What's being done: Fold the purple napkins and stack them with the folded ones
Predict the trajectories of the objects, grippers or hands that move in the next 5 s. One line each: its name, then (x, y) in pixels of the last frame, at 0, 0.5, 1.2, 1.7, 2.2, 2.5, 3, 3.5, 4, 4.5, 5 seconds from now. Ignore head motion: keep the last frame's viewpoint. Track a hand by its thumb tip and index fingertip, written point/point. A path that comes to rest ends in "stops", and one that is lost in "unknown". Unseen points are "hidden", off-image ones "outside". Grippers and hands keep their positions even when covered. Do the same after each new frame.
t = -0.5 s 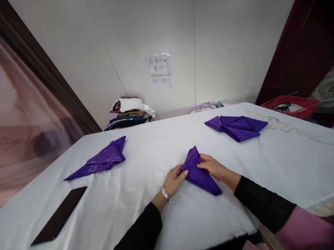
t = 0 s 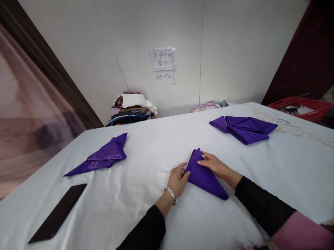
purple triangular folded napkin: (202, 176) (202, 175) (202, 173) (201, 173) (200, 172) (197, 176) (192, 164) (196, 176) (194, 178) (196, 181) (200, 184)
left hand: (189, 172)/(189, 165) (189, 171)/(187, 162) (187, 169)/(186, 162) (188, 168)/(186, 163) (187, 168)/(185, 162) (186, 170)/(184, 164) (178, 161)/(177, 162) (196, 197)/(200, 193) (172, 166)/(177, 161) (172, 172)/(175, 171) (174, 174)/(175, 177)
right hand: (199, 163)/(194, 154) (198, 155)/(197, 145) (197, 154)/(194, 144) (197, 153)/(194, 144) (196, 153)/(193, 151) (200, 156)/(196, 155) (203, 146)/(194, 139) (220, 176)/(214, 181) (209, 179)/(204, 174) (213, 174)/(206, 170) (217, 172)/(209, 170)

